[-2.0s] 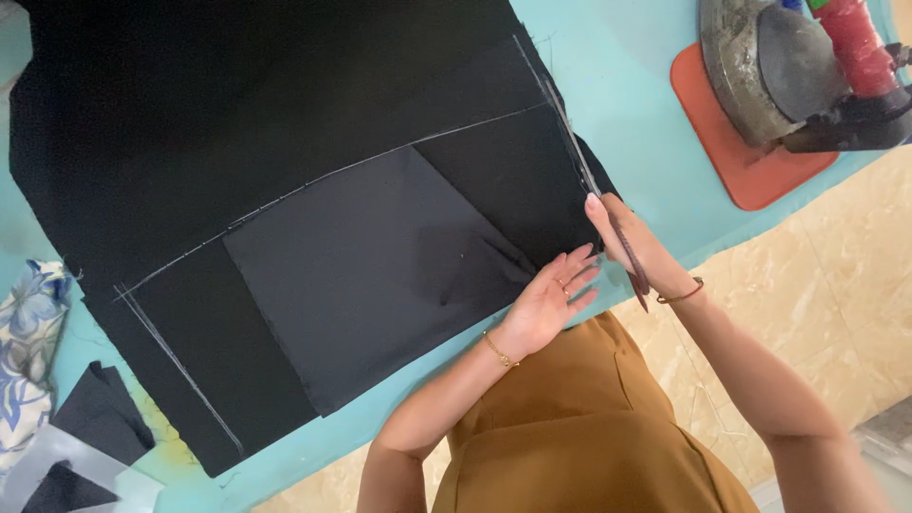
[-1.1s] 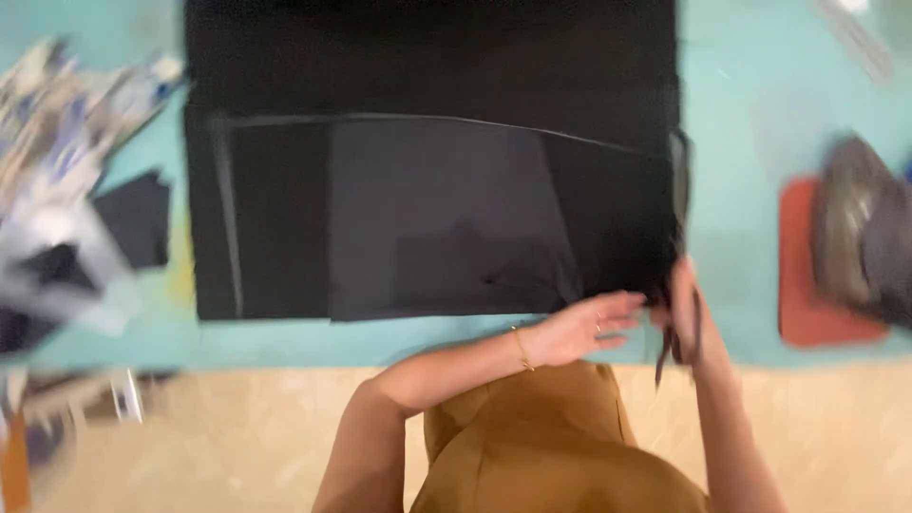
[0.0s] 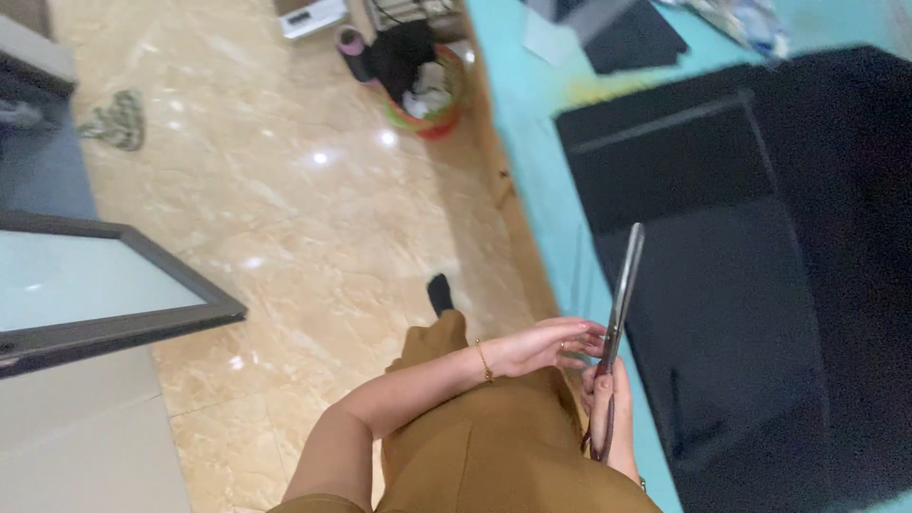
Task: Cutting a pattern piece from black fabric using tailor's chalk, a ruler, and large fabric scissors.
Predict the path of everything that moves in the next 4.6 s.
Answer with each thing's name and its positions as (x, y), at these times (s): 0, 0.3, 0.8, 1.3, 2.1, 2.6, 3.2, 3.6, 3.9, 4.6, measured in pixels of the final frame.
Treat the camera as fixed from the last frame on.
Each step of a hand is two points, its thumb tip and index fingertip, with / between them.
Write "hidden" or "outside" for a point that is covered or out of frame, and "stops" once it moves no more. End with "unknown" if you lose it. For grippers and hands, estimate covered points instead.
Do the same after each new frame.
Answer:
large fabric scissors: (613, 342) (519, 283) (498, 195) (506, 130) (499, 100) (485, 93) (485, 84) (517, 130) (537, 176) (592, 252)
left hand: (583, 325)/(604, 336) (502, 277)/(518, 277) (484, 220)/(491, 214) (490, 141)/(489, 138) (476, 107)/(478, 96) (461, 102)/(464, 95) (467, 101)/(470, 91) (487, 116)/(492, 106) (520, 154)/(532, 141) (614, 174)/(633, 164)
right hand: (606, 375)/(592, 353) (510, 307)/(509, 295) (488, 221)/(490, 220) (505, 145)/(499, 153) (498, 108)/(496, 121) (480, 104)/(482, 119) (476, 99)/(476, 112) (502, 141)/(510, 145) (522, 179)/(539, 172) (578, 256)/(585, 253)

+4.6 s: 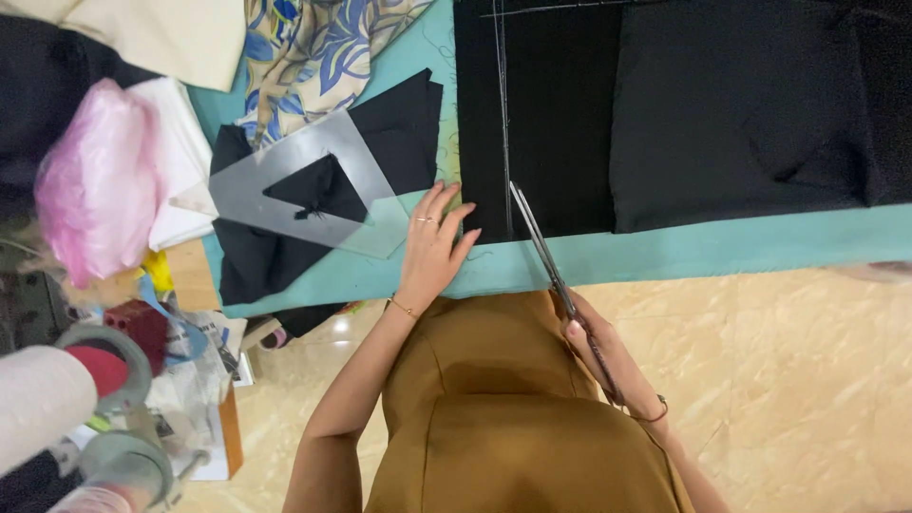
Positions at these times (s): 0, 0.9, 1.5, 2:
large fabric scissors: (561, 291) (557, 309) (551, 298) (570, 232)
left hand: (476, 231)/(470, 207) (506, 262)/(515, 221) (507, 254)/(503, 216) (482, 223)/(478, 179)
right hand: (564, 322)/(558, 289) (553, 330)/(554, 299) (549, 320)/(546, 298) (613, 259)/(565, 241)

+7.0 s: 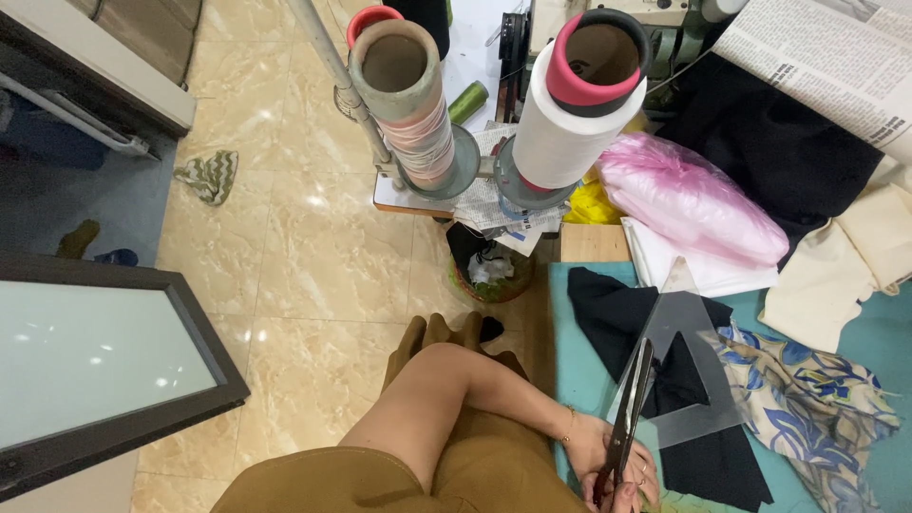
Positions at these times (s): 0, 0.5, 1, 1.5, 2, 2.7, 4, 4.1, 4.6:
large fabric scissors: hidden hidden (613, 429) (619, 456) outside outside outside outside (536, 510)
left hand: (596, 507)/(641, 510) (591, 500)/(640, 496) (590, 495)/(637, 488) (602, 466)/(636, 465) (629, 459)/(661, 464) (645, 471)/(630, 467) (658, 467)/(640, 466) (663, 463)/(650, 463) (660, 477)/(649, 478)

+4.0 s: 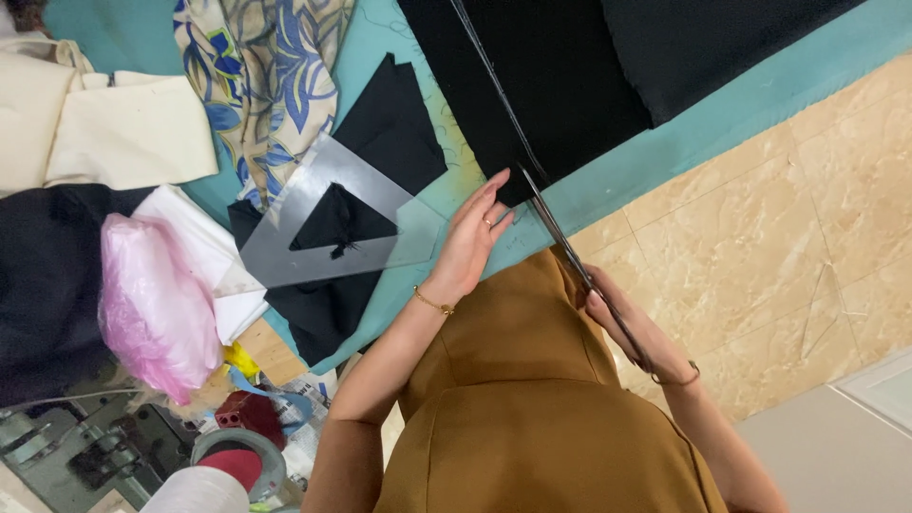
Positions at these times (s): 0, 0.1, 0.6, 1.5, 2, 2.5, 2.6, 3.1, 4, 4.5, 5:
large fabric scissors: (583, 274) (585, 281) (593, 293) (575, 244) (571, 237) (573, 229) (573, 228) (574, 217) (558, 185) (554, 182) (542, 161)
left hand: (486, 191)/(505, 175) (482, 178)/(498, 156) (498, 173)/(513, 153) (511, 191)/(528, 183) (508, 189)/(527, 185) (519, 200)/(537, 197) (520, 201)/(537, 199) (526, 207)/(544, 204) (521, 207)/(538, 202) (503, 161)/(497, 149) (494, 139)/(479, 100)
right hand: (585, 298)/(574, 272) (589, 306)/(578, 279) (606, 321)/(593, 295) (580, 270)/(570, 241) (579, 261)/(561, 245) (581, 249)/(564, 251) (579, 245)/(564, 254) (580, 233)/(564, 248) (562, 198)/(544, 219) (557, 199)/(548, 224) (546, 177)/(536, 202)

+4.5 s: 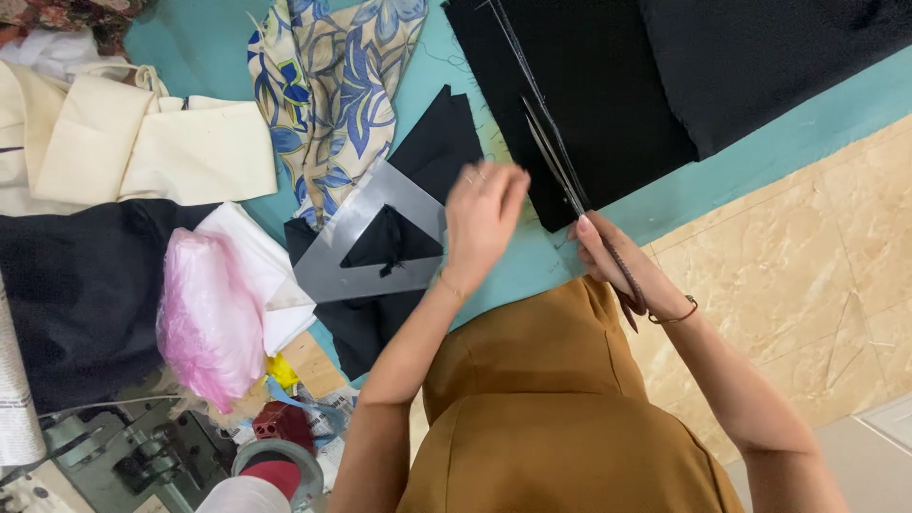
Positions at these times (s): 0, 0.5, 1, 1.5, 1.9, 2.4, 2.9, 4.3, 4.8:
large fabric scissors: (577, 205) (565, 185) (552, 167) (547, 155) (535, 132) (532, 119) (563, 152) (673, 162) (692, 206)
wide black fabric strip: hidden hidden hidden hidden hidden (506, 122) (506, 122) (469, 20) (358, 60)
left hand: (525, 186)/(520, 174) (517, 163)/(501, 128) (514, 163)/(499, 129) (514, 165)/(499, 131) (512, 167)/(497, 131) (519, 171)/(504, 134) (530, 164)/(502, 123) (484, 172)/(476, 171) unknown
right hand: (580, 222)/(572, 246) (568, 202)/(559, 225) (556, 182)/(550, 210) (552, 167)/(548, 199) (540, 146)/(539, 181) (534, 127)/(535, 164) (573, 163)/(557, 192) (707, 178)/(675, 191) (714, 226)/(676, 231)

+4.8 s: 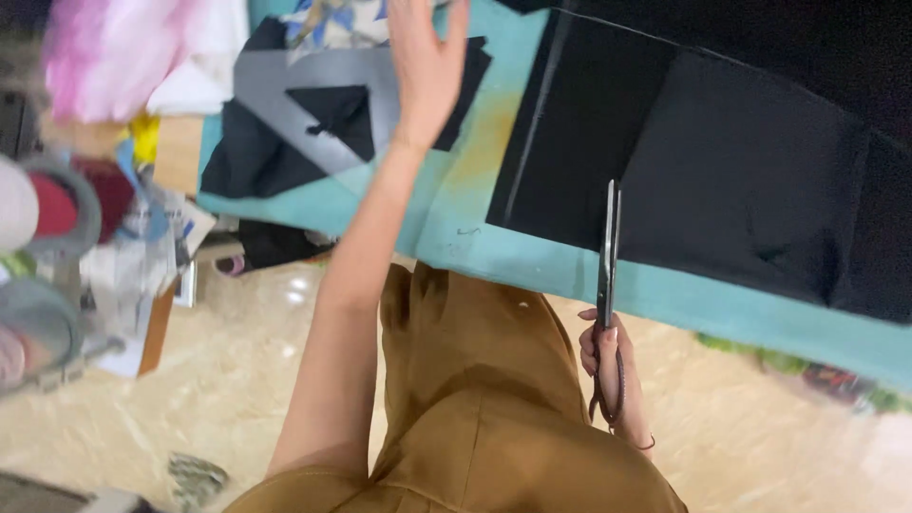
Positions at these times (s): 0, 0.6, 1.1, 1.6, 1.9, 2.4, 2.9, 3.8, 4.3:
large fabric scissors: (606, 302) (636, 321) (815, 359) (888, 280) outside outside outside outside outside
dark grey fabric piece: (741, 174) (741, 174) (741, 174) (741, 174) (741, 174) (819, 85) outside (883, 100) (883, 100)
wide black fabric strip: (439, 40) outside outside outside outside outside hidden hidden hidden
thin black fabric strip: hidden (888, 206) (888, 206) (888, 206) outside outside stops
right hand: (613, 323)/(582, 317) (634, 336)/(611, 327) (815, 374)/(784, 359) (889, 292)/(866, 285) outside outside outside outside outside

